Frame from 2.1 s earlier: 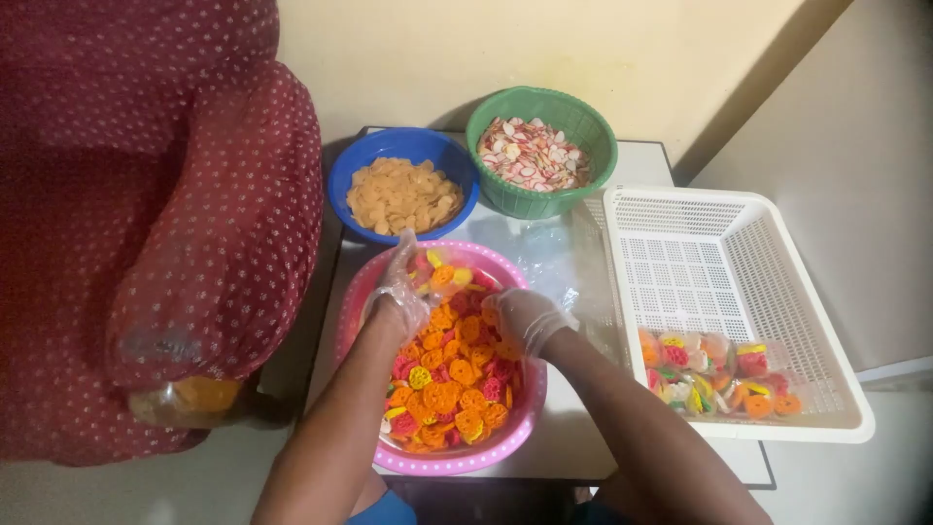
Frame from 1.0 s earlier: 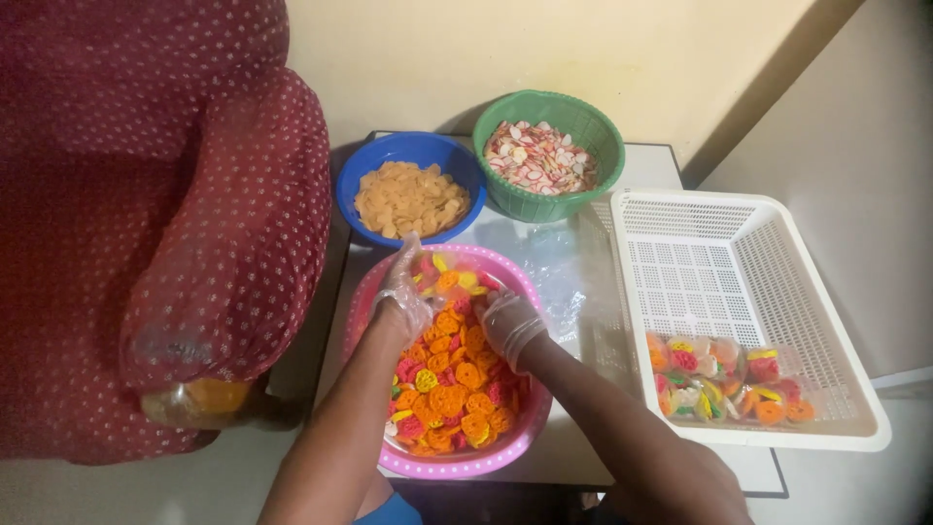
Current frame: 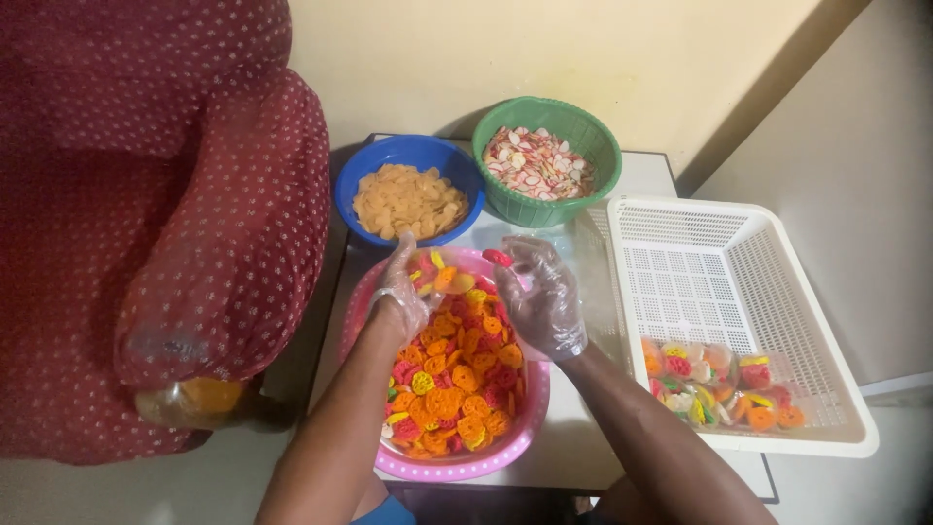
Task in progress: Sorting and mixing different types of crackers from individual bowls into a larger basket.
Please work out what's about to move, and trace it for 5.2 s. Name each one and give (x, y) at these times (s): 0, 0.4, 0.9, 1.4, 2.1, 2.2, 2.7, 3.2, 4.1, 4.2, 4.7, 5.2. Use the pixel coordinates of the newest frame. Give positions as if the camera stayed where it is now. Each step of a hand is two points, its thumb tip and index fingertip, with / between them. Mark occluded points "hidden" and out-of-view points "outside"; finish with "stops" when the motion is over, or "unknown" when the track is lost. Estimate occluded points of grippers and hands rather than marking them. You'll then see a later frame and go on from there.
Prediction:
clear bag of colorful crackers: (442, 276) (452, 285) (464, 290) (464, 286) (486, 301) (489, 303) (484, 303) (482, 306) (539, 314) (565, 309) (742, 320) (816, 357)
left hand: (411, 219)/(421, 252) (438, 237)/(434, 267) (461, 251)/(446, 271) (452, 262)/(438, 272) (447, 247)/(470, 262) (462, 245)/(482, 254) (481, 267)/(473, 266) (482, 269)/(467, 270) (550, 283)/(546, 280) (575, 280)/(569, 280) (743, 288)/(735, 290) (840, 322)/(846, 312)
right hand: (493, 263)/(501, 250) (485, 281)/(485, 259) (498, 276)/(486, 275) (483, 289)/(477, 274) (518, 272)/(505, 227) (513, 272)/(501, 245) (502, 276)/(501, 255) (491, 286)/(486, 284) (564, 301)/(558, 300) (593, 299)/(585, 300) (787, 316)/(766, 323) (859, 342)/(842, 339)

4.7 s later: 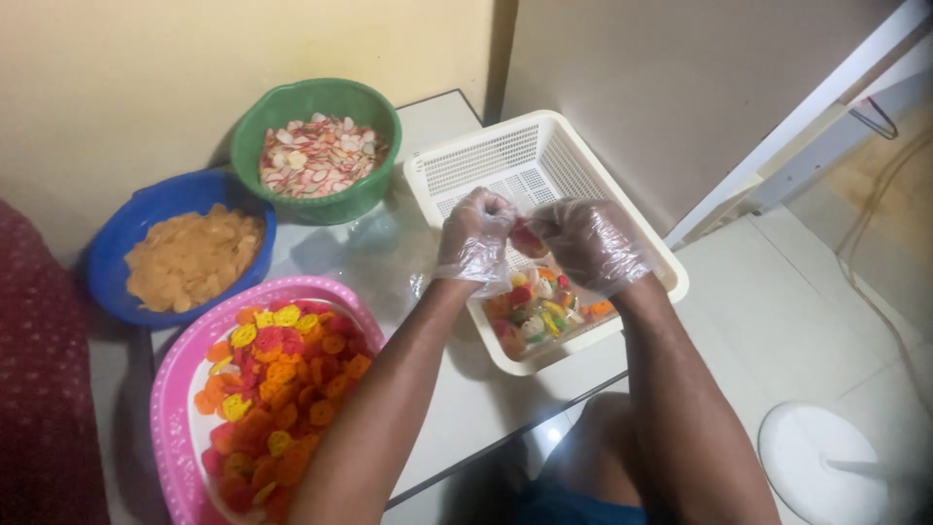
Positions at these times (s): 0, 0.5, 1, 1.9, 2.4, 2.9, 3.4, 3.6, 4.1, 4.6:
pink basin of colorful crackers: (271, 405) (271, 405) (271, 405) (271, 405) (271, 405) (271, 405) (286, 414) (295, 414) stops
clear bag of colorful crackers: (526, 241) (617, 234) (608, 262) (599, 261) stops
left hand: (512, 211)/(510, 215) (616, 199)/(620, 186) (609, 239)/(625, 229) (529, 226)/(544, 218) (400, 249)/(414, 228) (189, 365)/(198, 355) (142, 394)/(132, 380) (164, 398)/(159, 397) (157, 428)/(170, 449) (187, 436)/(179, 448)
right hand: (533, 231)/(525, 243) (633, 212)/(621, 214) (615, 245)/(615, 260) (637, 230)/(634, 226) (545, 221)/(547, 205) (374, 300)/(378, 284) (379, 275)/(389, 282) (367, 298)/(375, 305) (353, 342)/(360, 342) (376, 387)/(389, 379)

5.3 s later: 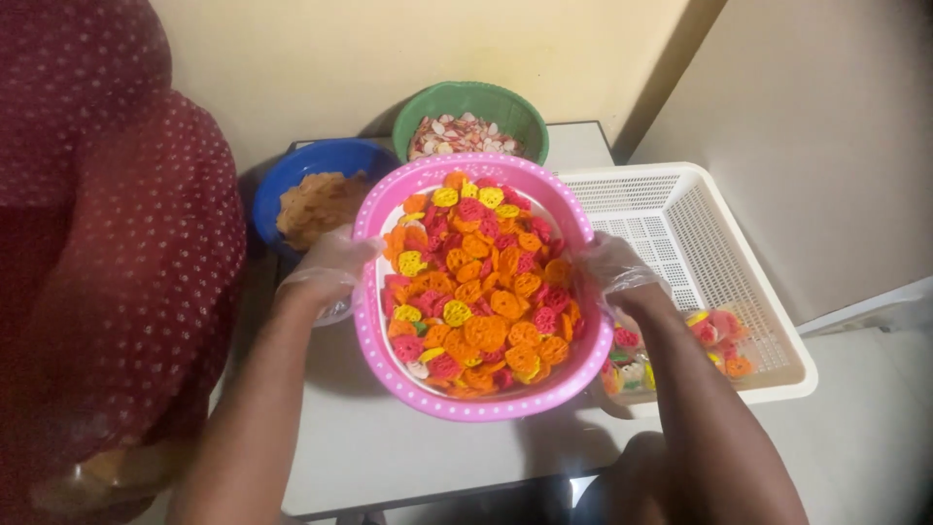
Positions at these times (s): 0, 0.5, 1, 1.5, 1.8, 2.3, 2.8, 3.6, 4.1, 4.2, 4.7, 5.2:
pink basin of colorful crackers: (481, 286) (547, 242) (560, 257) (564, 259) (565, 239) (503, 144) (478, 122) stops
blue bowl of tan crackers: (321, 198) (321, 198) (321, 198) (321, 198) (321, 198) (321, 198) (321, 198) (321, 198) (339, 206) (338, 200) (337, 203) (359, 285)
left hand: (405, 248)/(393, 250) (480, 196)/(464, 201) (458, 217)/(459, 219) (493, 269)/(483, 232) (485, 248)/(475, 208) (430, 129)/(408, 104) (412, 100)/(405, 90) (354, 249)/(356, 251) (299, 243)/(302, 255) (308, 237)/(305, 247) (315, 256)/(316, 263) (313, 340)/(308, 342)
right hand: (565, 266)/(563, 256) (642, 216)/(633, 201) (642, 227)/(639, 216) (631, 225)/(634, 225) (628, 202)/(627, 204) (584, 144)/(579, 143) (557, 130)/(548, 131) (515, 182)/(506, 188) (384, 221)/(414, 216) (379, 217)/(395, 215) (381, 232)/(397, 221) (398, 266)/(431, 247)

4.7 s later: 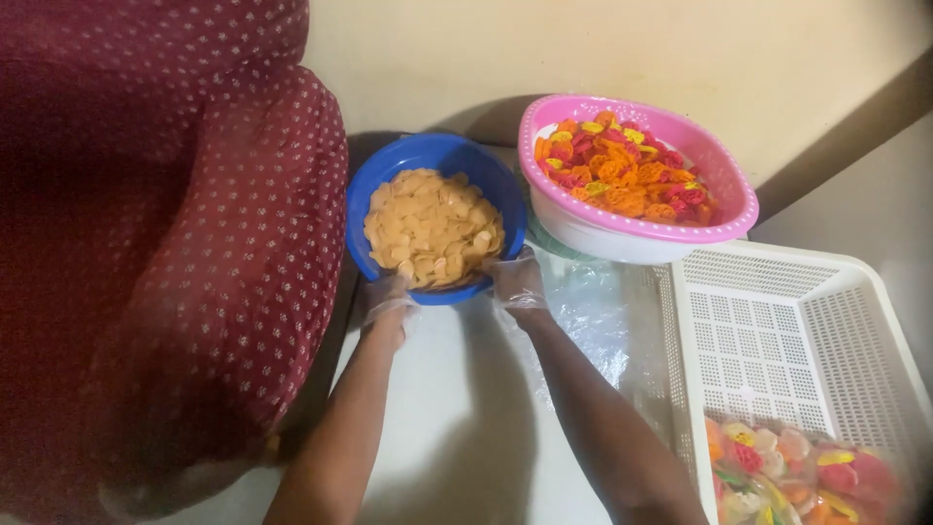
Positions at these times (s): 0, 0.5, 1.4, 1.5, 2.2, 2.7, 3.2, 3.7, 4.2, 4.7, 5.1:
pink basin of colorful crackers: (636, 175) (636, 175) (636, 175) (636, 175) (636, 175) (634, 172) (591, 163) (452, 217) (454, 253) (449, 253) (431, 236)
blue bowl of tan crackers: (436, 219) (446, 321) (487, 485) (488, 480) (491, 463) stops
left hand: (406, 278)/(404, 283) (391, 376)/(383, 373) (410, 495)/(411, 474) (428, 486)/(418, 455) (540, 197)/(531, 201) (601, 188)/(565, 185) (545, 211)/(504, 192) (421, 291)/(370, 265) (424, 326)/(379, 310) (407, 314)/(379, 314) (390, 288)/(368, 286)
right hand: (482, 266)/(498, 254) (508, 326)/(542, 303) (593, 486)/(593, 476) (598, 472)/(598, 452) (751, 219)/(761, 218) (678, 210)/(699, 212) (634, 229)/(630, 215) (514, 280)/(524, 255) (518, 304)/(525, 284) (502, 296)/(510, 275) (475, 274)/(492, 241)

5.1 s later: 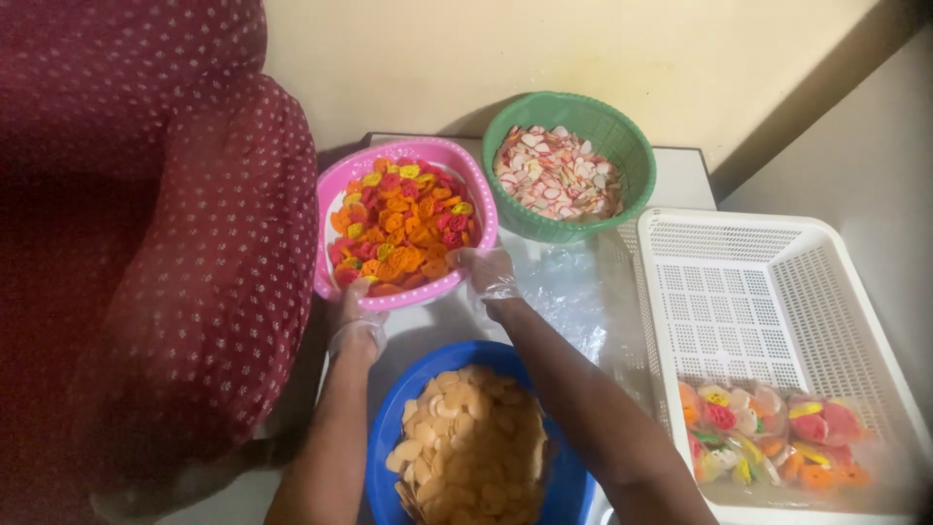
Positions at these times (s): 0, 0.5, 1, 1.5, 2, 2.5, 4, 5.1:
pink basin of colorful crackers: (404, 225) (406, 203) (405, 204) (404, 215) stops
blue bowl of tan crackers: (477, 445) (477, 445) (477, 445) (474, 459) (466, 458) (426, 386) (443, 386) (443, 386)
empty clear plastic bag: hidden hidden hidden hidden hidden hidden (566, 303) (508, 320)
left hand: (369, 278)/(349, 279) (370, 268)/(353, 264) (371, 263)/(354, 273) (408, 401)/(391, 381) (385, 443)/(367, 428) (330, 356)/(325, 344) (434, 328)/(436, 332) (477, 348)/(466, 310)
right hand: (447, 258)/(465, 225) (448, 257)/(451, 252) (471, 264)/(479, 275) (527, 368)/(536, 365) (557, 410)/(553, 402) (496, 338)/(503, 331) (562, 347)/(570, 334) (523, 314)/(524, 320)

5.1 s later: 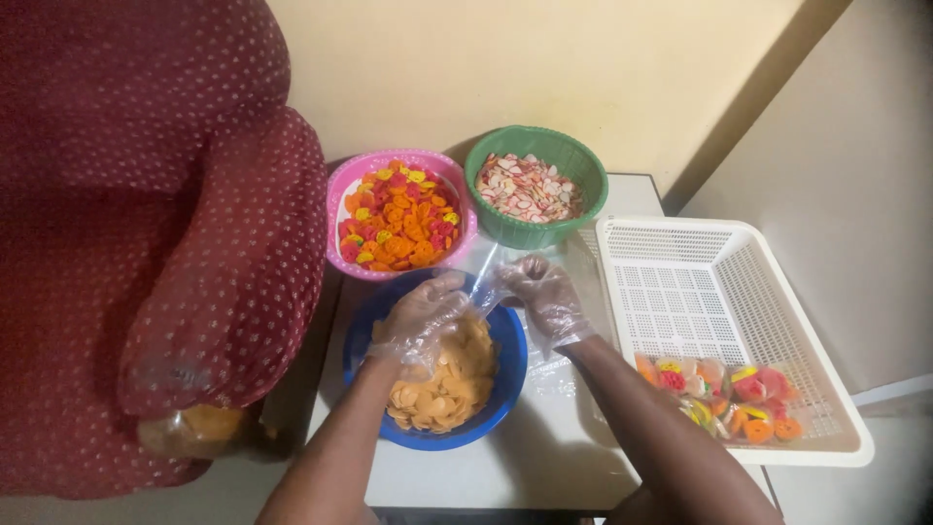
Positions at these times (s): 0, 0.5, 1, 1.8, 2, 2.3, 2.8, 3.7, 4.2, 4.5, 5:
empty clear plastic bag: (485, 277) (482, 293) (467, 301) (471, 287) (459, 289) (459, 295) (455, 299) (469, 305) (457, 307) (425, 293) (405, 282)
left hand: (462, 300)/(453, 277) (456, 280)/(449, 278) (474, 286)/(466, 289) (464, 287)/(463, 290) (449, 273)/(446, 285) (449, 270)/(450, 290) (437, 275)/(443, 289) (459, 294)/(454, 293) (435, 271)/(436, 279) (405, 265)/(405, 270) (381, 261)/(378, 269)
right hand: (496, 267)/(498, 275) (481, 288)/(485, 291) (449, 313)/(461, 279) (489, 295)/(489, 288) (475, 312)/(471, 313) (485, 295)/(477, 311) (470, 304)/(467, 303) (481, 310)/(477, 295) (472, 295)/(474, 297) (512, 260)/(493, 267) (398, 406)/(392, 388)

